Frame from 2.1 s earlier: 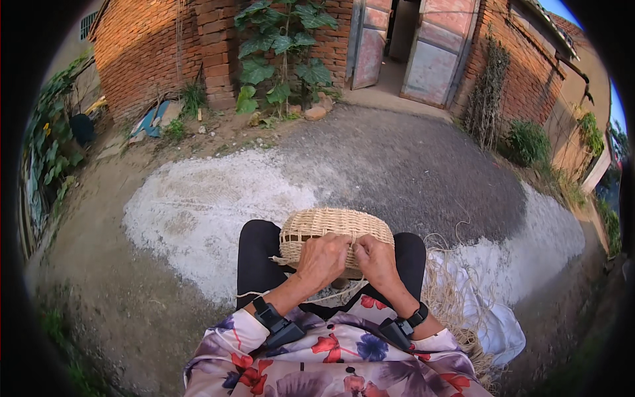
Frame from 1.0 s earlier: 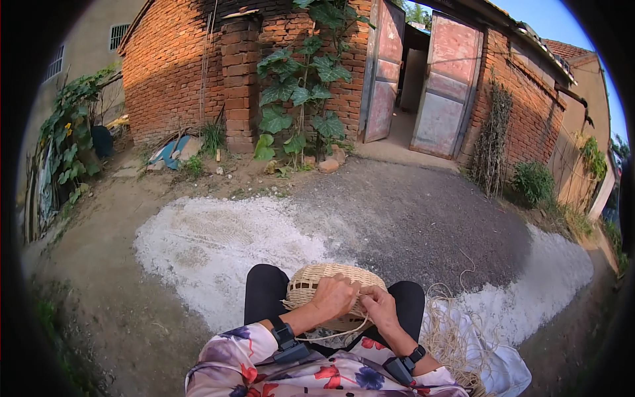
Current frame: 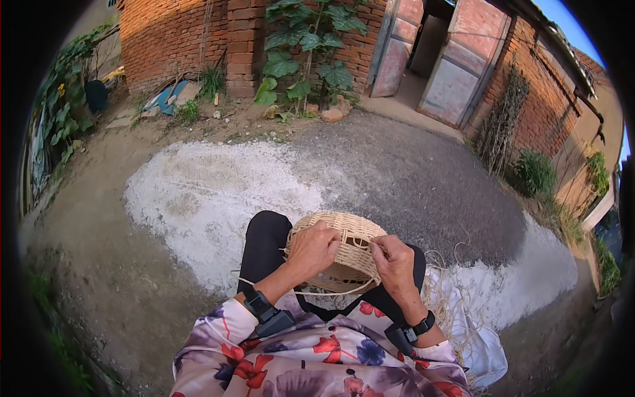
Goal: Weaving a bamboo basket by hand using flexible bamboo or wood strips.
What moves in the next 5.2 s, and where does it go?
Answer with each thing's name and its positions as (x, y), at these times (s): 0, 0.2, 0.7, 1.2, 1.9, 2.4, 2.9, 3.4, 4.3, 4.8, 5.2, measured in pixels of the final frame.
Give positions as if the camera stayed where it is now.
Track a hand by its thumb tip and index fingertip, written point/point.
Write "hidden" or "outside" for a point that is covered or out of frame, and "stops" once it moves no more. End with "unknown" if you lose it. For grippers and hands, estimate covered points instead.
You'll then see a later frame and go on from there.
long thin weaving strand: (335, 293) (335, 293) (335, 290) (334, 290) (310, 230) (286, 227) (270, 232) (313, 237) (323, 238) (311, 237) (299, 240)
left hand: (337, 238)/(337, 235) (337, 244)/(340, 241) (337, 241)/(341, 238) (339, 240)/(334, 240) (285, 222)/(281, 216) (248, 186)/(265, 192) (212, 229)/(207, 213) (313, 243)/(310, 241) (321, 244)/(320, 237) (317, 241)/(315, 239) (300, 260)/(290, 247)
right hand: (372, 245)/(375, 242) (369, 245)/(370, 244) (351, 245)/(345, 250) (354, 244)/(350, 247) (402, 255)/(399, 251) (410, 261)/(407, 259) (407, 261)/(403, 259) (407, 263)/(404, 260) (367, 251)/(367, 243) (388, 261)/(382, 255) (377, 257)/(370, 247)

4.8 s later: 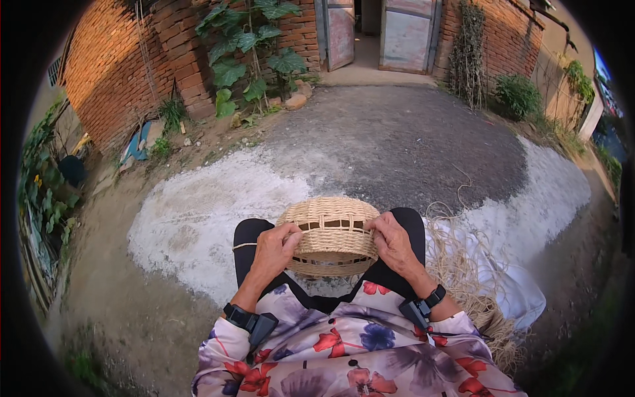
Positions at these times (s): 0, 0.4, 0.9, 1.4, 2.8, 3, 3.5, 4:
woven straw basket: (329, 235) (325, 235) (325, 239) (320, 248) (330, 244) (325, 242) (332, 246) (331, 243)
long thin weaving strand: (293, 233) (283, 239) (253, 231) (243, 283) (338, 287) (331, 287) (372, 281) hidden
left hand: (299, 235)/(298, 234) (290, 258)/(277, 248) (297, 259)/(290, 253) (335, 293)/(340, 286) (333, 249)/(333, 243) (336, 250)/(336, 244) (350, 247)/(345, 245) (375, 237)/(367, 231)
right hand: (378, 233)/(369, 229) (364, 233)/(352, 225) (372, 235)/(365, 229) (346, 266)/(340, 232) (368, 247)/(369, 246) (358, 250)/(362, 251) (363, 246)/(359, 247) (363, 245)/(363, 252)

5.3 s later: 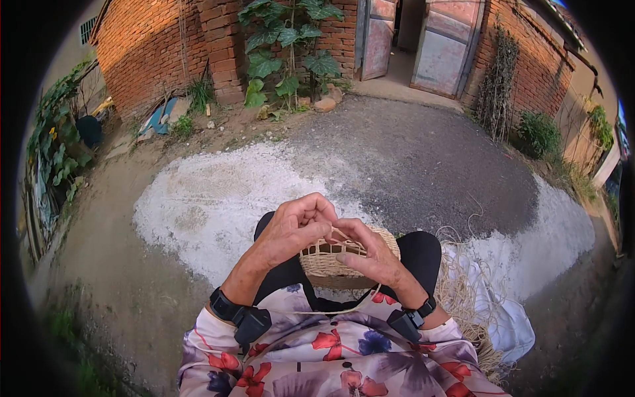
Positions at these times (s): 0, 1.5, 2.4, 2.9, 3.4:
long thin weaving strand: (359, 301) (359, 299) (333, 248) (304, 247) (274, 232)
left hand: (330, 227)/(331, 221) (336, 251)/(340, 249) (313, 242)/(310, 241) (284, 242)/(283, 231) (222, 204)/(224, 201)
right hand: (339, 258)/(334, 226) (350, 247)/(343, 255) (404, 236)/(403, 223) (410, 252)/(405, 249) (412, 253)/(407, 252)

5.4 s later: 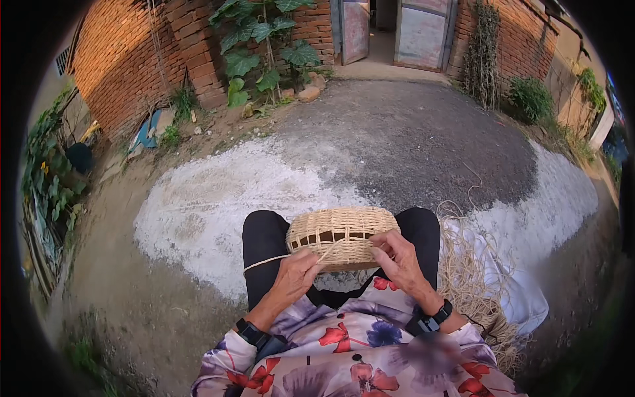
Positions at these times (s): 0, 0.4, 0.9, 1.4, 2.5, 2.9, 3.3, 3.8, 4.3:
long thin weaving strand: (322, 255) (264, 273) (353, 229) (422, 190) (409, 235) (411, 274) (423, 238) stops
left hand: (323, 265)/(323, 258) (369, 262)/(363, 261) (330, 235)/(337, 222) (340, 219)/(345, 211) (358, 237)/(354, 233) (355, 235)/(353, 233) (353, 227)/(354, 225) stops
right hand: (379, 250)/(377, 242) (394, 256)/(392, 256) (378, 230)/(371, 224) (464, 188)/(456, 199) (500, 234)/(497, 234) (436, 209)/(435, 212) (371, 228)/(368, 226) (363, 226)/(358, 217) (365, 227)/(360, 216)

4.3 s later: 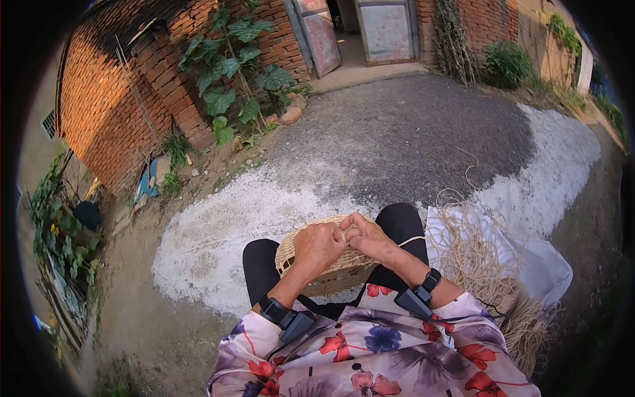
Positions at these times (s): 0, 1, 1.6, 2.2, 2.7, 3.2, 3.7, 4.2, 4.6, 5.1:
long thin weaving strand: (412, 239) (400, 229) (396, 230) (398, 261) (378, 235) (385, 231) (387, 231) (390, 231) (395, 233) (386, 237)
left hand: (339, 239)/(335, 240) (322, 255)/(323, 252) (326, 254)/(329, 248) (326, 251)/(321, 247) (292, 254)/(288, 252) (303, 254)/(304, 248) (315, 255)/(311, 230) (315, 256)/(308, 235) (316, 264)/(310, 237) (307, 263)/(299, 246)
right hand: (350, 239)/(343, 229) (347, 244)/(345, 240) (334, 240)/(336, 252) (337, 237)/(341, 240) (304, 257)/(300, 252) (330, 250)/(332, 248) (330, 253)/(323, 251) (332, 254)/(327, 252) (326, 263)/(318, 257) (329, 259)/(321, 252)

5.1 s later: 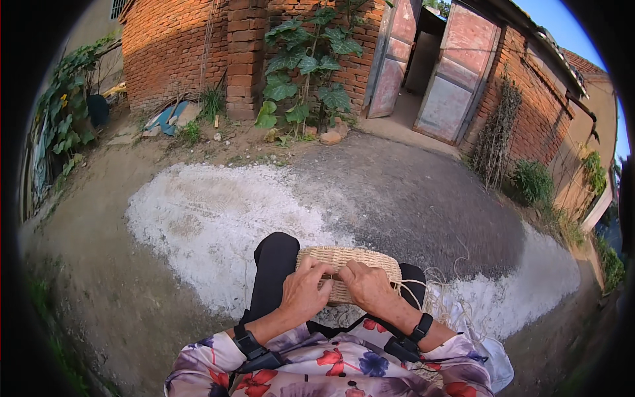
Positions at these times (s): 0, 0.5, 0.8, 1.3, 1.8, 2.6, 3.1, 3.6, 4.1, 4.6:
long thin weaving strand: (409, 285) (360, 277) (320, 269) (253, 278) (320, 272) (271, 278) (270, 279) (312, 280) (309, 276) (309, 274)
left hand: (330, 280)/(331, 262) (331, 278)/(329, 278) (286, 261)/(282, 263) (124, 273)/(122, 274) (313, 277)/(315, 271) (330, 282)/(332, 279) (329, 281)/(332, 278) (310, 284)/(306, 278) (298, 273)/(296, 274) (300, 274)/(300, 281)
right hand: (349, 284)/(346, 276) (385, 270)/(389, 266) (403, 292)/(408, 279) (400, 288)/(398, 283) (384, 281)/(379, 276) (398, 290)/(393, 283) (387, 292)/(380, 284) (376, 291)/(370, 286) (380, 289)/(376, 285) (384, 286)/(382, 282)

